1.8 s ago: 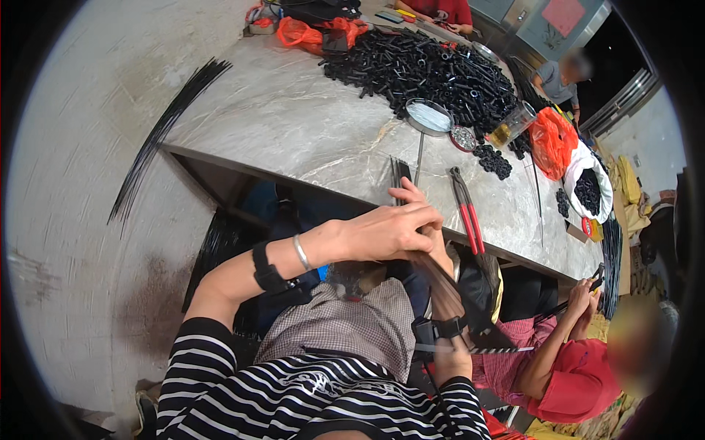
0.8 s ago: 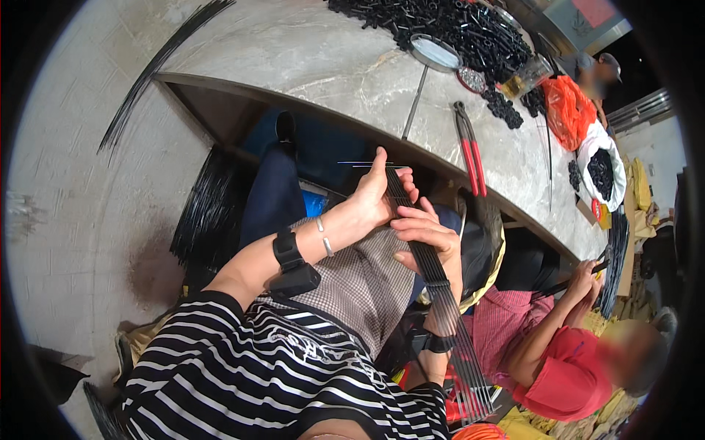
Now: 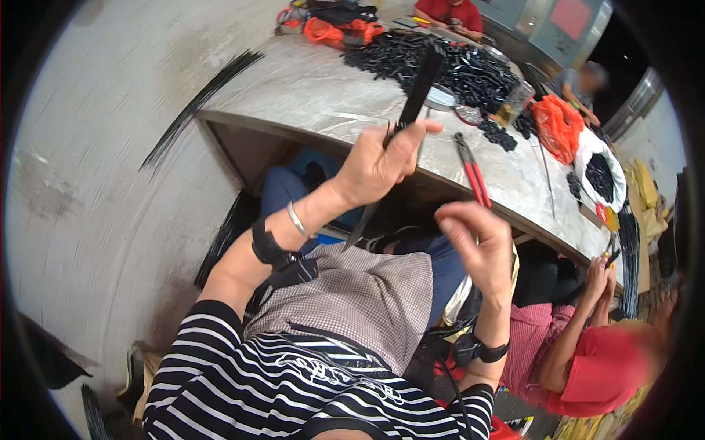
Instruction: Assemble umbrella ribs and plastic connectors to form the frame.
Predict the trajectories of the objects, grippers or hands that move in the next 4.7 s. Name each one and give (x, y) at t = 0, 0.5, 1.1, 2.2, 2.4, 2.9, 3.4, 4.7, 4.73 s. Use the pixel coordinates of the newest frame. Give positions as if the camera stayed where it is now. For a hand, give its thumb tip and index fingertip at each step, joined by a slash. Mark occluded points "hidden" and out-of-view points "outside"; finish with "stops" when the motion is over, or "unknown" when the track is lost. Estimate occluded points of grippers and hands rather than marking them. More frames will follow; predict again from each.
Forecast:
bundle of black umbrella ribs: (394, 137) (477, 129) (437, 142) (439, 181) (436, 196) (408, 194) (398, 181) (367, 200) (367, 198)
left hand: (418, 126)/(435, 131) (471, 178)/(471, 172) (456, 149)/(449, 150) (445, 183)/(437, 141) (435, 200)/(418, 148) (433, 179)/(433, 195) (417, 169)/(419, 192) (399, 168)/(408, 180) (397, 171)/(407, 181)
right hand: (443, 228)/(442, 217) (417, 167)/(427, 139) (443, 168)/(479, 138) (401, 211)/(397, 215) (400, 222)/(396, 231) (380, 229)/(372, 228) (432, 176)/(431, 166) (444, 160)/(417, 149) (467, 161)/(422, 153)

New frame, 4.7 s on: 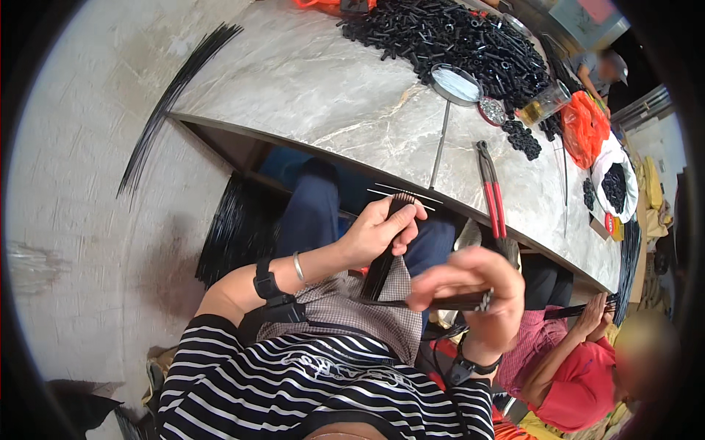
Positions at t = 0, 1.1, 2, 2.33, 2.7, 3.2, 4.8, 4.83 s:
left hand: (411, 208)/(421, 218) (397, 190)/(398, 188) (397, 215)/(398, 211) (396, 212)/(399, 211) (392, 209)/(397, 203) (380, 224)/(371, 223) (380, 179)/(385, 176) (381, 180)/(385, 176)
right hand: (504, 309)/(453, 249) (385, 242)/(379, 243) (386, 237)/(379, 236) (387, 234)/(379, 233) (383, 236)/(377, 229) (385, 235)/(377, 234) (394, 239)/(388, 239) (395, 239)/(388, 238)

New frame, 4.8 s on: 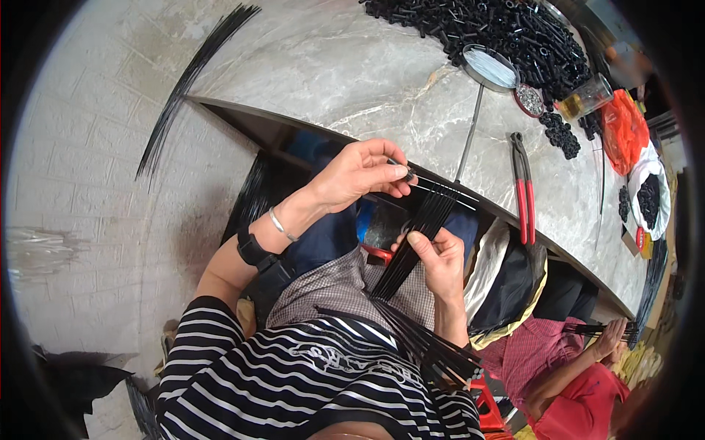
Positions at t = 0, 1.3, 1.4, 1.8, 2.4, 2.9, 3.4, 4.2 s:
right hand: (413, 235)/(407, 233) (412, 228)/(406, 227) (410, 228)/(404, 227) (407, 228)/(400, 229) (406, 224)/(399, 225) (403, 223)/(394, 225) unknown

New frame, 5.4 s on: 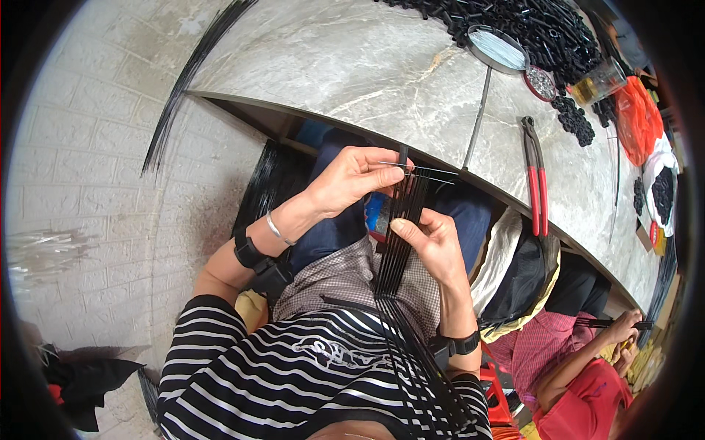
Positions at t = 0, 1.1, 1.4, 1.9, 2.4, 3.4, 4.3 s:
bundle of black umbrella ribs: (393, 264) (390, 268) (390, 267) (387, 269) (403, 271) (445, 207) (395, 251)
black plastic tube connector: (403, 159) (399, 167) (403, 165) (402, 173) (423, 192) (488, 170) (444, 216)
left hand: (400, 174)/(411, 165) (390, 180)/(406, 169) (392, 178)/(409, 164) (389, 186)/(406, 174) (410, 199)/(431, 192) (464, 154)/(477, 138) (414, 247)/(440, 210)
right hand: (394, 223)/(391, 222) (401, 209)/(399, 207) (402, 208)/(403, 210) (404, 212)/(402, 213) (424, 236)/(399, 219) (465, 203)/(459, 185) (414, 249)/(415, 227)

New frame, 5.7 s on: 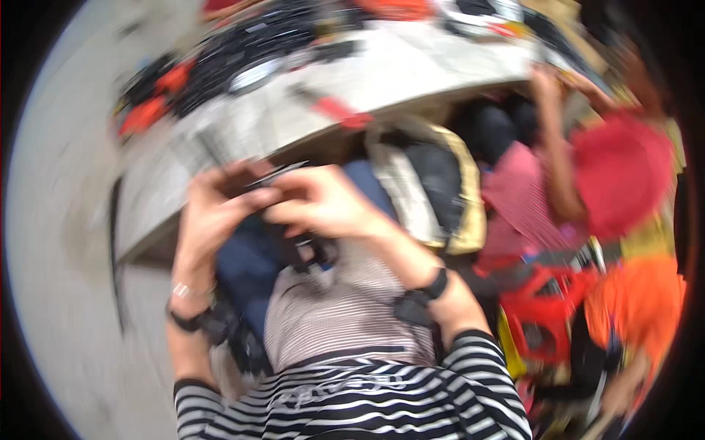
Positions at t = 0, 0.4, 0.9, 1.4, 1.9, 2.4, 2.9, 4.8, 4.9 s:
bundle of black umbrella ribs: (281, 203) (243, 234) (234, 246) (225, 251) (226, 236) (226, 215) (219, 225) (262, 186) (262, 186)
black plastic tube connector: hidden (237, 196) (217, 200) (201, 209) (212, 200) (213, 177) (209, 189) (249, 146) (248, 147)
left hand: (269, 193)/(268, 173) (249, 221)/(245, 196) (227, 223)/(221, 191) (215, 232)/(207, 197) (226, 224)/(223, 188) (223, 195)/(221, 170) (214, 211)/(215, 184) (248, 152)/(270, 143) (248, 152)/(270, 144)
right hand: (273, 213)/(266, 200) (258, 232)/(253, 219) (241, 238)/(243, 224) (229, 243)/(233, 232) (234, 226)/(236, 220) (236, 206)/(238, 203) (227, 211)/(235, 200) (279, 185)/(273, 224) (279, 185)/(273, 224)

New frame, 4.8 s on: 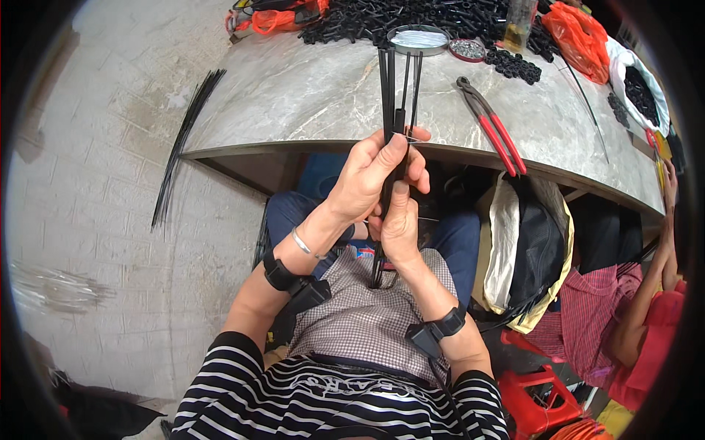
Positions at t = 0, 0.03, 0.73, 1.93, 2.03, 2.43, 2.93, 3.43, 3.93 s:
bundle of black umbrella ribs: (392, 176) (392, 176) (264, 155) (353, 158) (343, 157) (338, 143) (337, 146) (333, 152) (350, 158)
black plastic tube connector: (400, 123) (399, 124) hidden (355, 142) (347, 131) (345, 121) (341, 130) (339, 139) (359, 148)
red-handled pliers: (489, 123) (489, 123) (489, 123) (489, 123) (489, 123) (496, 116) (406, 210) (407, 214) (423, 220)
left hand: (403, 136)/(426, 136) (402, 136)/(426, 137) (196, 88)/(219, 60) (325, 142)/(391, 126) (315, 139)/(384, 124) (320, 122)/(374, 135) (308, 128)/(375, 134) (300, 138)/(380, 141) (323, 152)/(394, 152)
right hand: (410, 185)/(376, 214) (410, 185)/(376, 215) (436, 198)/(429, 194) (380, 166)/(383, 156) (400, 161)/(412, 133) (500, 124)/(500, 124) (432, 238)/(415, 221) (442, 238)/(415, 235) (430, 265)/(435, 247)

